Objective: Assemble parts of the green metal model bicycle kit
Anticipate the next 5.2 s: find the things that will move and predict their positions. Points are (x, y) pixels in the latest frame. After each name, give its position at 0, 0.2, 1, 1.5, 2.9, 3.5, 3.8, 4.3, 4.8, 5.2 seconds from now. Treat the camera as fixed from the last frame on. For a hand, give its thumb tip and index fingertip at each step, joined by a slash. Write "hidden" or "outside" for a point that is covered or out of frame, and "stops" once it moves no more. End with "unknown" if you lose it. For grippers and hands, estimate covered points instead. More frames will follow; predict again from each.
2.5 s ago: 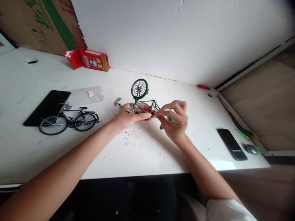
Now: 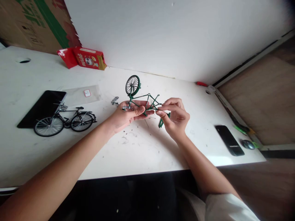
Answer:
green model bicycle frame with front wheel: (137, 99) (137, 99) (137, 100) (138, 101) (145, 115) (137, 117) stops
black model bicycle: (65, 120) (65, 120) (65, 120) (65, 120) (65, 120) (64, 120) (62, 115) (72, 104) (77, 111) (86, 115)
small dark green bicycle part: (156, 109) (156, 109) (156, 109) (156, 110) (159, 99) (157, 102) (158, 102) (162, 101) (159, 101) (154, 103)
left hand: (147, 108)/(149, 105) (148, 109)/(149, 105) (150, 113)/(150, 106) (149, 115)/(149, 107) (145, 119)/(143, 117) (90, 126)/(85, 116) (79, 121)/(82, 108) (30, 105)/(42, 104) (58, 117)/(59, 120) (72, 122)/(69, 123)
right hand: (158, 110)/(159, 109) (157, 110)/(158, 109) (159, 109)/(159, 109) (157, 109)/(157, 109) (164, 98)/(168, 97) (162, 100)/(165, 100) (163, 101)/(166, 100) (167, 99)/(170, 99) (158, 102)/(159, 99) (155, 104)/(155, 102)

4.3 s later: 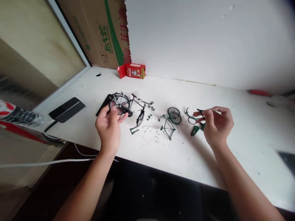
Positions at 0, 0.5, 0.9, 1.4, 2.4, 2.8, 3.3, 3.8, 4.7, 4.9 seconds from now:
green model bicycle frame with front wheel: (170, 122) (170, 122) (170, 122) (170, 122) (180, 117) (197, 108) (191, 109) (193, 110) (191, 111) (190, 109)
black model bicycle: (130, 107) (129, 111) (133, 115) stops
small dark green bicycle part: (200, 111) (195, 111) (190, 112) (187, 114) (193, 114) (192, 113) (185, 114) (186, 114) (199, 116) (195, 114)
left hand: (116, 106)/(117, 105) (121, 114)/(119, 116) (126, 118)/(122, 119) (124, 124)/(109, 114) (180, 116)/(178, 119) (194, 106)/(193, 109) (186, 110)/(188, 110) (183, 110)/(186, 111) (183, 113)/(184, 111) (182, 112)/(184, 110)
right hand: (206, 110)/(210, 110) (195, 112)/(195, 108) (191, 113)/(190, 111) (188, 116)/(189, 113) (192, 117)/(195, 114) (193, 116)/(195, 113) (187, 119)/(187, 115) (188, 118)/(189, 115) (201, 115)/(198, 109) (195, 117)/(195, 112)

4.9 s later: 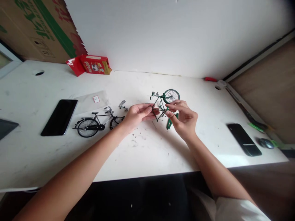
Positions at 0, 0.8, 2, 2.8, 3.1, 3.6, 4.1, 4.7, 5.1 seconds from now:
small dark green bicycle part: (166, 109) (165, 111) (152, 111) hidden hidden hidden hidden hidden hidden
right hand: (166, 111)/(166, 106) (167, 110)/(169, 99) (161, 116)/(153, 111) (172, 111)/(169, 98) (175, 105)/(173, 96) (163, 110)/(164, 116) (157, 114)/(158, 116) (157, 112)/(159, 112) (157, 112)/(160, 113)

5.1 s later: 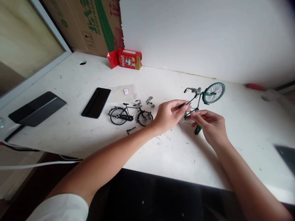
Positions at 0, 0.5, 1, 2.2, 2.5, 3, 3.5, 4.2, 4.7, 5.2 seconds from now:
green model bicycle frame with front wheel: (199, 101) (197, 101) (197, 102) (193, 101) (192, 100) (201, 101) (204, 106) (203, 107) (203, 110) (204, 110)
left hand: (190, 107)/(191, 104) (191, 104)/(189, 103) (192, 105)/(189, 103) (186, 104)/(187, 104) (182, 102)/(186, 102) (185, 104)/(191, 104) (189, 110)/(195, 109) (190, 111)/(196, 111) (192, 116)/(197, 113) (193, 116)/(200, 113)
right hand: (191, 114)/(192, 115) (193, 115)/(193, 117) (193, 116)/(193, 119) (202, 112)/(195, 119) (202, 111)/(196, 119) (207, 110)/(200, 118) (206, 110)/(200, 119) (204, 111)/(198, 120) stops

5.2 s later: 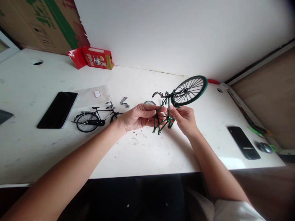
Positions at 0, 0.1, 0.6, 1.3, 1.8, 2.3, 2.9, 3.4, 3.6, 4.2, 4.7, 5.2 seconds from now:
green model bicycle frame with front wheel: (169, 105) (170, 106) (167, 104) (159, 135) (154, 137) (153, 141) stops
small dark green bicycle part: hidden hidden hidden hidden hidden hidden hidden hidden (141, 137) (141, 137) (139, 135) (136, 134)
left hand: (157, 112)/(164, 109) (157, 113)/(164, 110) (156, 108)/(161, 105) (157, 130)/(160, 129) (154, 128)/(157, 131) (156, 127)/(158, 127) (142, 136)/(147, 135) (146, 140)/(148, 142) (140, 139)/(141, 138) (141, 143)/(141, 141) (138, 139)/(138, 136) (137, 138)/(136, 134)
right hand: (169, 106)/(166, 113) (169, 107)/(166, 113) (169, 106)/(166, 112) (160, 126)/(162, 121) (154, 137)/(156, 131) (163, 116)/(163, 117) (167, 113)/(167, 115) (169, 112)/(168, 113) (160, 118)/(157, 115) (147, 118)/(146, 121) (147, 118)/(147, 121) (150, 120)/(149, 121)

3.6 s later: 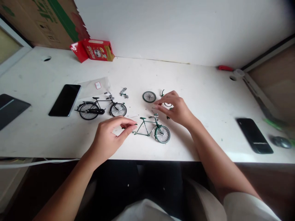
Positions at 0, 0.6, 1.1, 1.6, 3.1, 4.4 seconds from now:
small dark green bicycle part: (136, 124) (135, 124) (133, 122) (132, 121) (123, 122) (138, 129)
tiny metal pin: hidden hidden hidden hidden (154, 105) (138, 125)
left hand: (134, 126)/(135, 124) (135, 129)/(136, 127) (132, 125)/(133, 123) (132, 125)/(131, 122) (123, 125)/(122, 123) (141, 136)/(140, 129)
right hand: (156, 107)/(154, 105) (144, 107)/(145, 111) (145, 108)/(145, 110) (147, 109)/(146, 111) (157, 102)/(155, 106) (144, 127)/(140, 127)

